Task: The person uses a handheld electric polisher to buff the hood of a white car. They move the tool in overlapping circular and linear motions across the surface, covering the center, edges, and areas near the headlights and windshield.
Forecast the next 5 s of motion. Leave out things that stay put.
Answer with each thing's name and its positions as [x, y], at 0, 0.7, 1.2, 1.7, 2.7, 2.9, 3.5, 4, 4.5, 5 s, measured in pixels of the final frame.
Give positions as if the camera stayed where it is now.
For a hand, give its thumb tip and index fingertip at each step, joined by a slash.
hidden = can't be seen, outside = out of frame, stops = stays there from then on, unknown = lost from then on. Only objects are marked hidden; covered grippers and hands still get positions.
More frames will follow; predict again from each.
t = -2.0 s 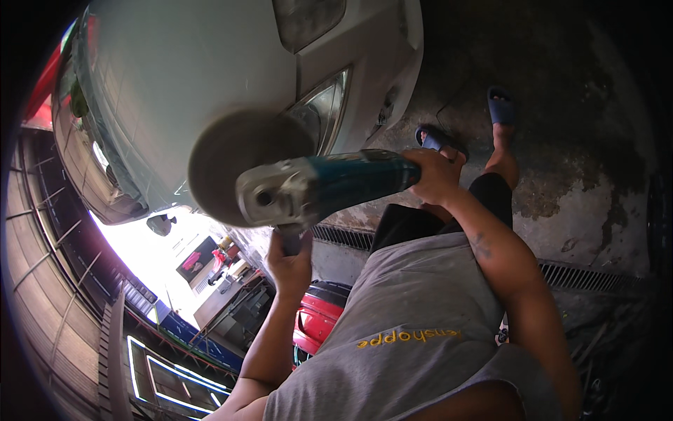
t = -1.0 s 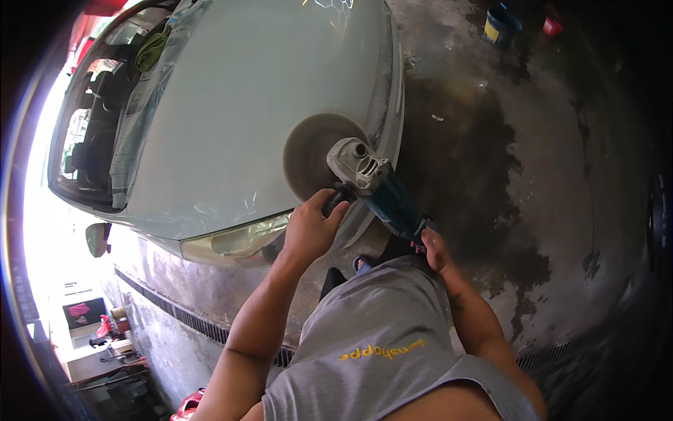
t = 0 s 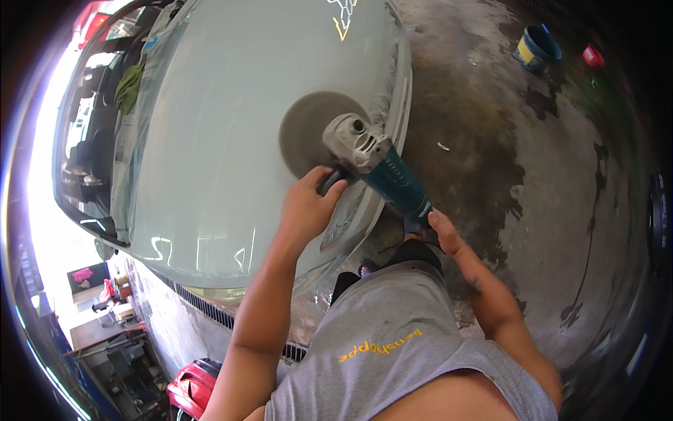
teal electric polisher: [371, 158] [329, 234] [375, 156] [388, 147] [404, 114] [411, 92] [355, 214] [362, 169] [384, 100] [354, 197]
left hand: [341, 184]/[328, 174] [303, 269]/[294, 259] [358, 182]/[345, 167] [365, 174]/[352, 163] [384, 135]/[373, 122] [392, 105]/[379, 96] [322, 259]/[311, 244] [331, 208]/[319, 193] [356, 127]/[347, 116] [315, 244]/[307, 227]
right hand: [429, 212]/[415, 214] [390, 272]/[393, 255] [412, 214]/[418, 202] [421, 209]/[427, 201] [427, 190]/[430, 187] [436, 170]/[439, 170] [396, 260]/[400, 248] [420, 226]/[426, 217] [446, 181]/[452, 181] [406, 257]/[412, 256]

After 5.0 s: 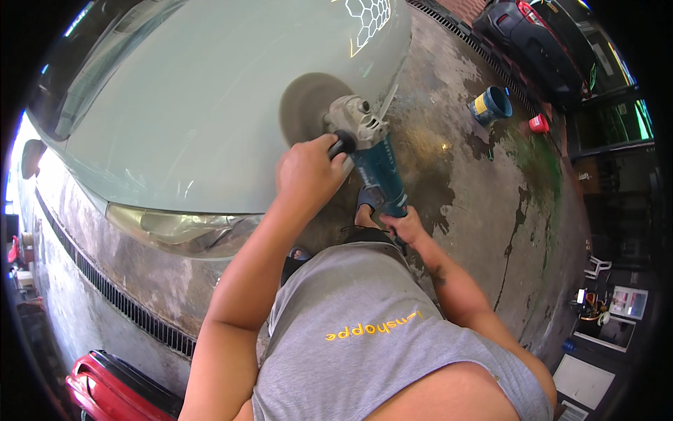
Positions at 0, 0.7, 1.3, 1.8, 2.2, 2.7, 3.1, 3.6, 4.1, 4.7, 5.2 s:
teal electric polisher: [365, 139] [384, 143] [412, 72] [354, 135] [335, 156] [399, 44] [391, 67] [348, 109] [379, 98] [394, 41] [332, 144]
left hand: [339, 157]/[331, 141] [378, 165]/[372, 150] [403, 72]/[393, 64] [308, 151]/[306, 133] [286, 188]/[279, 164] [372, 36]/[363, 29] [362, 61]/[353, 55] [305, 123]/[297, 109] [344, 103]/[337, 89] [372, 29]/[364, 25] [293, 155]/[287, 136]
right hand: [380, 219]/[384, 220] [387, 212]/[390, 211] [433, 144]/[437, 146] [369, 224]/[374, 226] [371, 238]/[382, 220] [426, 118]/[434, 113] [419, 153]/[426, 149] [385, 211]/[392, 192] [397, 189]/[405, 175] [406, 120]/[406, 114] [353, 233]/[361, 218]

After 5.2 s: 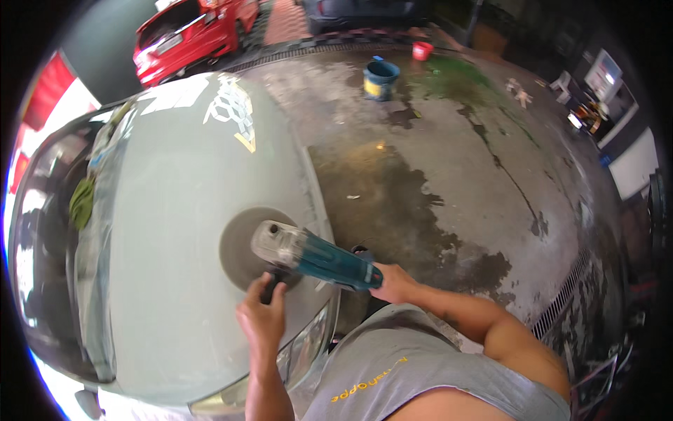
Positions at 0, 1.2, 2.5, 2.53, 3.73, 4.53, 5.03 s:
teal electric polisher: [299, 250] [271, 140] [301, 164] [297, 157] [293, 237] [251, 123] [248, 160]
left hand: [281, 287]/[266, 277] [253, 152]/[242, 152] [292, 192]/[281, 191] [286, 178]/[275, 178] [326, 255]/[323, 265] [313, 108]/[307, 120] [277, 124]/[268, 144]
right hand: [371, 289]/[367, 274] [341, 178]/[336, 159] [368, 205]/[368, 197] [362, 194]/[362, 187] [329, 173]/[305, 183] [323, 111]/[317, 110] [321, 133]/[301, 136]

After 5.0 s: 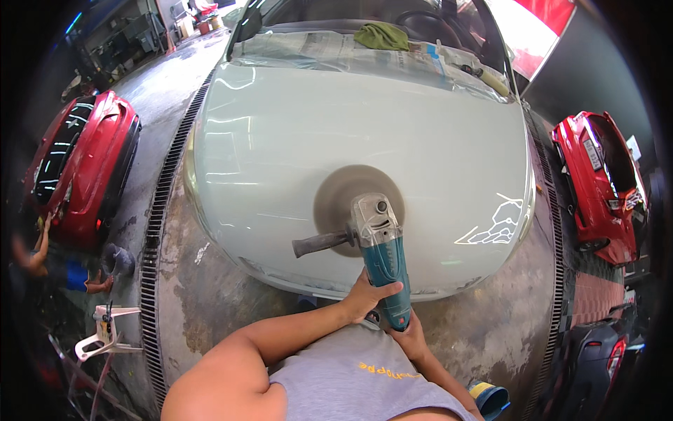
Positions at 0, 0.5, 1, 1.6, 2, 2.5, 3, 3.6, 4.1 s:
teal electric polisher: [379, 238] [446, 169] [345, 167] [433, 208] [460, 176] [340, 111] [330, 148] [399, 167] [276, 165]
left hand: [400, 283]/[392, 265] [463, 205]/[456, 201] [358, 205]/[365, 201] [446, 252]/[441, 238] [476, 202]/[470, 203] [349, 131]/[364, 137] [346, 179]/[362, 173] [417, 202]/[421, 195] [292, 190]/[313, 175]
right hand: [384, 329]/[394, 305] [422, 259]/[427, 258] [349, 269]/[371, 246] [435, 290]/[427, 286] [472, 249]/[450, 274] [363, 176]/[364, 179] [370, 224]/[376, 213] [429, 250]/[423, 242] [328, 227]/[338, 206]

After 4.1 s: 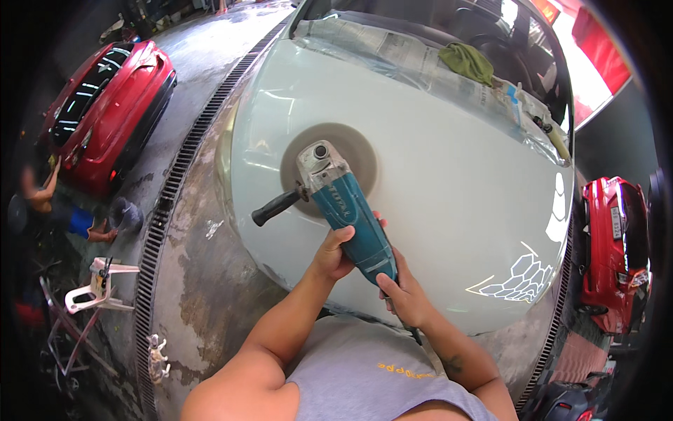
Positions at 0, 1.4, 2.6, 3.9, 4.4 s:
teal electric polisher: [333, 187] [432, 98] [495, 131] [478, 149] [401, 108]
left hand: [350, 227]/[371, 209] [441, 107]/[448, 118] [507, 150]/[509, 162] [492, 176]/[491, 183] [400, 123]/[424, 140]
right hand: [379, 275]/[389, 247] [454, 179]/[452, 164] [509, 220]/[506, 205] [463, 253]/[476, 237] [405, 210]/[430, 180]

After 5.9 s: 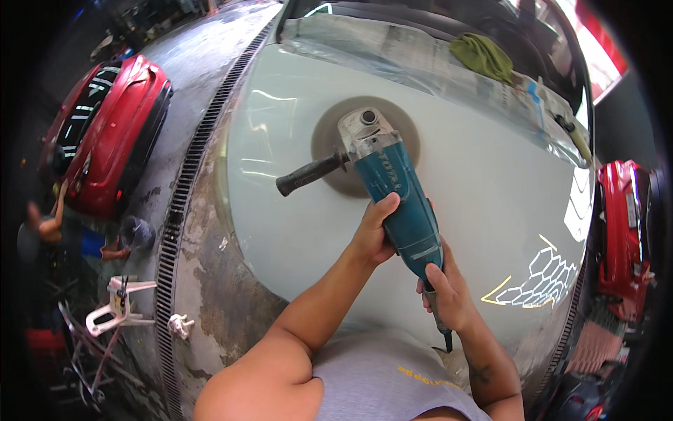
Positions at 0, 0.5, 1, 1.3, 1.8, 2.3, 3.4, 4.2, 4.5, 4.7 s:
teal electric polisher: [383, 162] [398, 181] [452, 188] [380, 154] [316, 166] [475, 266] [311, 192] [487, 306] [470, 318] [470, 309]
left hand: [392, 191]/[419, 188] [411, 214]/[433, 211] [463, 222]/[468, 223] [385, 172]/[403, 179] [295, 172]/[337, 169] [477, 314]/[460, 302] [257, 197]/[245, 186] [435, 304]/[436, 292] [411, 325]/[415, 314] [409, 323]/[413, 312]
right hand: [431, 262]/[433, 233] [438, 285]/[439, 256] [436, 311]/[453, 281] [383, 282]/[400, 239] [342, 278]/[365, 218] [454, 368]/[478, 329] [350, 311]/[369, 249] [488, 380]/[491, 355] [474, 386]/[478, 362] [485, 373]/[485, 346]

